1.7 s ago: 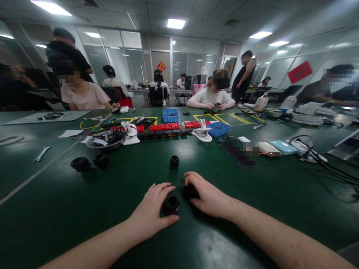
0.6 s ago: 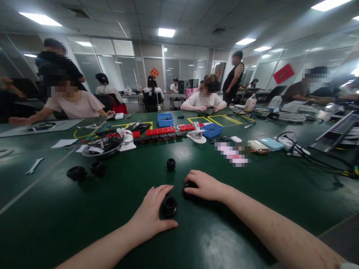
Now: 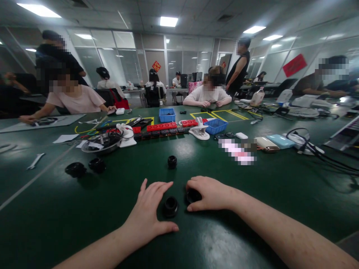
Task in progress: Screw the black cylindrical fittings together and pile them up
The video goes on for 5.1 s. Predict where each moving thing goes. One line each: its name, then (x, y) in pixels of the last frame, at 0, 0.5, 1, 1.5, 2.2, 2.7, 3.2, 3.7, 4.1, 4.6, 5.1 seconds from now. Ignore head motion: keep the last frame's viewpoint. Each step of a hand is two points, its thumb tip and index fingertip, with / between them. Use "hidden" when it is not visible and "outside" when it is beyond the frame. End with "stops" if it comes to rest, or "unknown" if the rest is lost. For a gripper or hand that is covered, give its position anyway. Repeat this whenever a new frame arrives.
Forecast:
black threaded cylindrical fitting: (171, 207) (170, 205) (165, 199) (124, 186) (61, 190) (38, 196) (42, 197) (48, 196) (52, 195) stops
left hand: (176, 226)/(172, 184) (175, 219)/(177, 198) (171, 208)/(171, 195) (133, 190)/(127, 182) (67, 193)/(63, 191) (59, 190)/(38, 198) (61, 191)/(40, 203) (66, 189)/(40, 193) (30, 191)/outside (206, 238)/(202, 203) (214, 209)/(205, 181)
right hand: (189, 211)/(188, 193) (193, 211)/(183, 197) (193, 213)/(183, 199) (193, 216)/(183, 199) (191, 215)/(182, 198) (192, 215)/(183, 198) (191, 215)/(183, 197) (190, 214)/(182, 196) (191, 217)/(182, 196) (198, 209)/(182, 185) (196, 176)/(190, 174)

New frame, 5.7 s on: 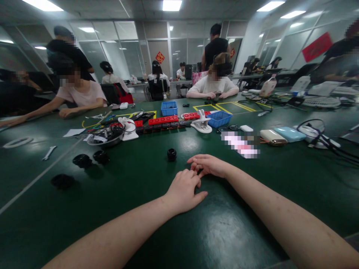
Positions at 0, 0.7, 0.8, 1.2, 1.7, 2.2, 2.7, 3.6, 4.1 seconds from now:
left hand: (207, 194)/(200, 188) (182, 190)/(177, 192) (174, 189)/(169, 192) (143, 183)/(138, 187) (128, 178)/(123, 181) (126, 176)/(120, 180) (122, 175)/(116, 179) (106, 167)/(107, 173) (75, 162)/(69, 151)
right hand: (193, 161)/(189, 163) (191, 167)/(189, 167) (191, 167)/(189, 168) (191, 169)/(189, 169) (190, 170)/(188, 170) (190, 170)/(188, 170) (189, 169)/(188, 169) (187, 162)/(185, 163) (187, 162)/(185, 163)

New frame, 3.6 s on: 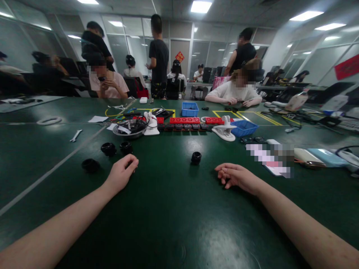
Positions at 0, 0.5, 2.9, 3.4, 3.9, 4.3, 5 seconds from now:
black ring nut: hidden (106, 149) (92, 158) stops
black cylindrical fitting with nut: (196, 158) (196, 158) (196, 158) (196, 158) (196, 158) (196, 158) (223, 178)
left hand: (137, 160)/(136, 166) (112, 151)/(107, 139) (95, 155)/(86, 155) (99, 159)/(93, 158) unknown
right hand: (221, 170)/(216, 170) (222, 171)/(216, 171) (223, 171)/(218, 171) (223, 171)/(218, 171) (223, 171)/(218, 171) (223, 171)/(219, 171) (230, 158)/(227, 155)

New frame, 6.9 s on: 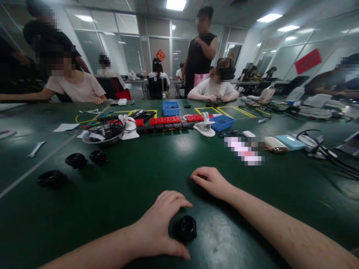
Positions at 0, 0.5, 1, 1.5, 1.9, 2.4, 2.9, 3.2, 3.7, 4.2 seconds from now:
black cylindrical fitting with nut: (187, 229) (182, 210) (184, 209) (184, 215) (178, 217) (186, 215) (186, 217) (183, 219) (188, 216) (184, 217)
left hand: (190, 259)/(193, 208) (188, 227)/(185, 206) (184, 225)/(186, 205) (185, 229)/(187, 207) (185, 232)/(189, 213) (186, 232)/(191, 207) (185, 232)/(188, 213) (186, 232)/(188, 215) (183, 230)/(191, 204) (184, 231)/(188, 212)
right hand: (193, 177)/(191, 181) (186, 222)/(178, 197) (184, 223)/(179, 202) (192, 222)/(177, 217) (195, 220)/(188, 236) (185, 222)/(181, 203) (190, 225)/(181, 223) (197, 227)/(188, 236) (188, 235)/(175, 214) (186, 222)/(183, 217)

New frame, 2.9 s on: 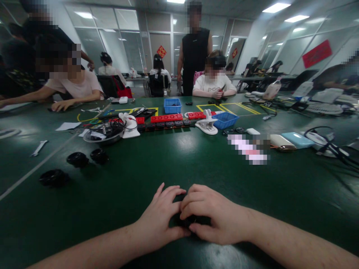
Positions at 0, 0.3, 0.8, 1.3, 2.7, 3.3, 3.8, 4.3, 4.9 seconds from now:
left hand: (187, 233)/(190, 214) (188, 234)/(190, 216) (185, 231)/(192, 204) (185, 232)/(189, 213) (187, 231)/(191, 213) (185, 231)/(193, 203) (187, 231)/(193, 206) (186, 232)/(191, 214) (186, 231)/(194, 203)
right hand: (192, 228)/(183, 226) (199, 230)/(189, 241) (189, 240)/(176, 216) (188, 225)/(185, 220) (190, 231)/(183, 224) (190, 232)/(176, 223) (186, 233)/(183, 212) (193, 231)/(179, 226) (195, 231)/(179, 228)

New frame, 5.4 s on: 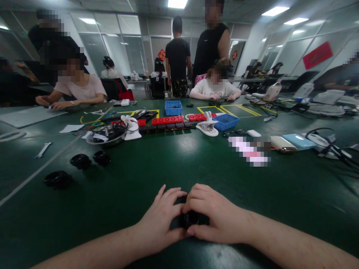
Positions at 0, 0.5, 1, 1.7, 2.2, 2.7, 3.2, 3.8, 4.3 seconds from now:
black cylindrical fitting with nut: (190, 219) (186, 224) (190, 218) (189, 225) (189, 226) (192, 219) (191, 226) (188, 218) (182, 221)
right hand: (188, 235)/(184, 219) (204, 236)/(189, 247) (187, 239)/(183, 210) (198, 231)/(181, 235) (199, 239)/(175, 226) (189, 238)/(186, 217) (201, 233)/(186, 235) (179, 230)/(181, 213) (196, 227)/(180, 234)

